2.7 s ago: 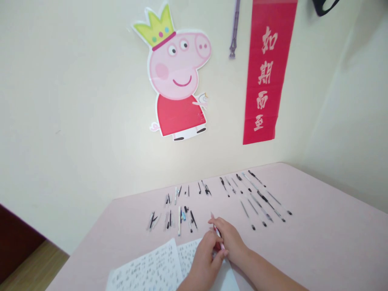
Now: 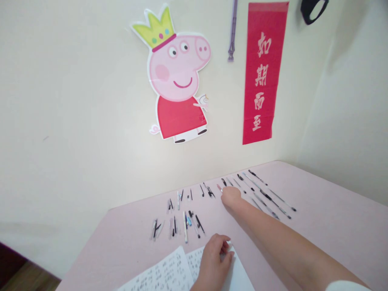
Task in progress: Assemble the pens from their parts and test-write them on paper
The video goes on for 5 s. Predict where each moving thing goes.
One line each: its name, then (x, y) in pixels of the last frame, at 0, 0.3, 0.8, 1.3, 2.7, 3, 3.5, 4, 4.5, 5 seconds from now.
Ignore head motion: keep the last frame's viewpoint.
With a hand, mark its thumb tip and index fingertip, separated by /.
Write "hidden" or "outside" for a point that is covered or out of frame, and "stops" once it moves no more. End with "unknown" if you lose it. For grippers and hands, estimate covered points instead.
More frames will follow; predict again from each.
clear pen barrel with black grip: (207, 189) (207, 189) (207, 189) hidden (215, 207) (215, 208) (213, 211) (204, 226) (200, 228) (199, 226)
pen cap with black clip: (212, 192) (212, 192) (212, 192) hidden (221, 213) (221, 214) (223, 213) stops
left hand: (228, 257)/(231, 242) (228, 257)/(231, 244) (227, 255)/(231, 244) (227, 255)/(231, 244) (226, 253)/(231, 244) (225, 251)/(230, 243) (220, 233)/(218, 232) (208, 227)/(211, 226) (203, 225)/(206, 225) (203, 224)/(204, 223)
right hand: (225, 195)/(224, 194) (223, 192)/(220, 187) (223, 191)/(220, 186) (209, 192)/(206, 190) (221, 214)/(220, 211) (221, 213)/(220, 211) (219, 214)/(218, 216) (209, 230)/(205, 231) (220, 213)/(219, 210) (231, 216)/(231, 214)

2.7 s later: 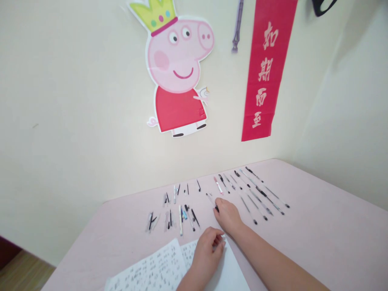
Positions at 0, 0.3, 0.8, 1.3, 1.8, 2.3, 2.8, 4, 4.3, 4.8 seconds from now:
clear pen barrel with black grip: (211, 202) (211, 203) (209, 205) (199, 220) (196, 221) (194, 220) (193, 220) (189, 219) (188, 219) (193, 219)
black ink refill: hidden hidden hidden (223, 207) (222, 206) (222, 205) (220, 203) (223, 219) (221, 217) (207, 220)
left hand: (220, 245)/(225, 237) (219, 244)/(224, 236) (214, 227)/(213, 226) (203, 221)/(206, 220) (198, 219)/(201, 219) (199, 218)/(200, 217) (198, 217)/(198, 219) (191, 217)/(192, 219) (191, 217)/(192, 219) (199, 218)/(199, 218)
right hand: (216, 209)/(216, 206) (217, 208)/(216, 205) (215, 209)/(213, 211) (204, 223)/(200, 224) (215, 208)/(214, 204) (226, 211)/(226, 209) (227, 210)/(226, 211) (235, 220)/(231, 222) (231, 219)/(228, 218) (214, 221)/(212, 217)

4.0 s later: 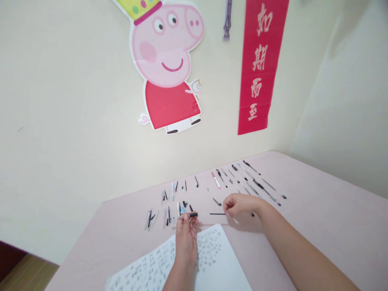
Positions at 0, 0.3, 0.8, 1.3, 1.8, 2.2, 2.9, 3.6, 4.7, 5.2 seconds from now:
clear pen barrel with black grip: (186, 216) (185, 216) (190, 215) (190, 216) (190, 216) (190, 216) (189, 216) (190, 216) (194, 215) (195, 216)
black ink refill: (219, 213) (217, 212) (203, 215) (204, 214) (203, 213) (202, 213) (201, 214) (202, 214) (206, 215) hidden
small pen tip cone: (208, 189) (208, 189) (208, 189) (208, 189) hidden hidden hidden (214, 213) stops
left hand: (188, 213)/(188, 215) (188, 213)/(189, 215) (196, 214)/(196, 214) (194, 214)/(194, 214) (194, 214)/(194, 213) (193, 214)/(194, 213) (193, 214)/(193, 215) (194, 215)/(193, 214) (198, 215)/(196, 214) (200, 215)/(198, 215)
right hand: (231, 214)/(228, 216) (227, 214)/(224, 213) (210, 216)/(209, 212) (210, 201)/(211, 205) (211, 197)/(206, 190) (209, 196)/(205, 195) (213, 212)/(211, 215) (216, 210)/(216, 209) (211, 217)/(213, 215) (212, 216)/(213, 216)

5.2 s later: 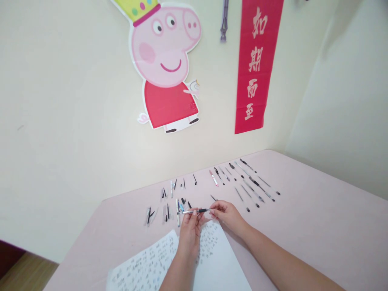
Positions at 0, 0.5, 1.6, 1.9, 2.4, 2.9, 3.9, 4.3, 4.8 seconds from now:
clear pen barrel with black grip: (193, 211) (194, 212) (195, 213) (196, 214) (196, 214) (196, 215) (192, 214) (196, 218) (224, 203)
left hand: (197, 210)/(196, 210) (199, 211)/(198, 210) (201, 213)/(198, 211) (201, 214)/(198, 212) (200, 214)/(198, 212) (200, 214)/(198, 213) (197, 214)/(195, 212) (202, 217)/(200, 214) (203, 218)/(199, 211)
right hand: (209, 211)/(210, 211) (211, 211)/(211, 212) (209, 213)/(212, 214) (212, 208)/(213, 220) (210, 211)/(213, 219) (209, 213)/(212, 219) (208, 216)/(204, 212) (207, 218)/(204, 216) (213, 211)/(213, 213)

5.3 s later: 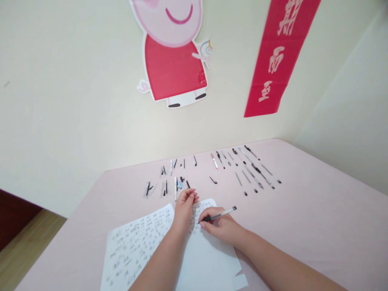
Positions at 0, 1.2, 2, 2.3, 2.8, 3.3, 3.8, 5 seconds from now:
clear pen barrel with black grip: (219, 214) (211, 221) (216, 211) (222, 204) (227, 208) (222, 197) (213, 198) (220, 202)
right hand: (203, 224)/(199, 224) (205, 231)/(201, 236) (202, 224)/(201, 226) (205, 210)/(202, 210) (211, 196)/(206, 195) (216, 190)/(213, 180) (211, 192)/(206, 182) (206, 191)/(198, 186)

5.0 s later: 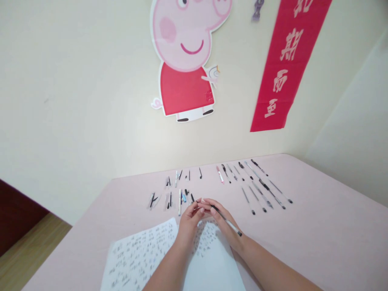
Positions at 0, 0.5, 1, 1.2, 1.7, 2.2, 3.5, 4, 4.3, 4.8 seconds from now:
clear pen barrel with black grip: (227, 221) (227, 212) (231, 208) (229, 212) (225, 208) (223, 204) (218, 200) (218, 200) (233, 189) (234, 199)
pen cap with black clip: hidden (199, 209) (198, 211) (198, 211) (202, 211) (205, 213) (204, 208) (205, 207) (225, 191) (231, 190)
left hand: (205, 209)/(203, 201) (205, 211)/(202, 205) (203, 211)/(203, 207) (202, 212)/(204, 208) (203, 213)/(207, 208) (207, 215)/(208, 214) (203, 211)/(202, 208) stops
right hand: (212, 208)/(204, 201) (218, 203)/(205, 198) (217, 202)/(213, 200) (213, 207)/(214, 208) (210, 208)/(213, 210) (211, 206)/(215, 211) (228, 189)/(227, 194) (230, 189)/(221, 193) (234, 187)/(228, 188) (235, 210)/(234, 212)

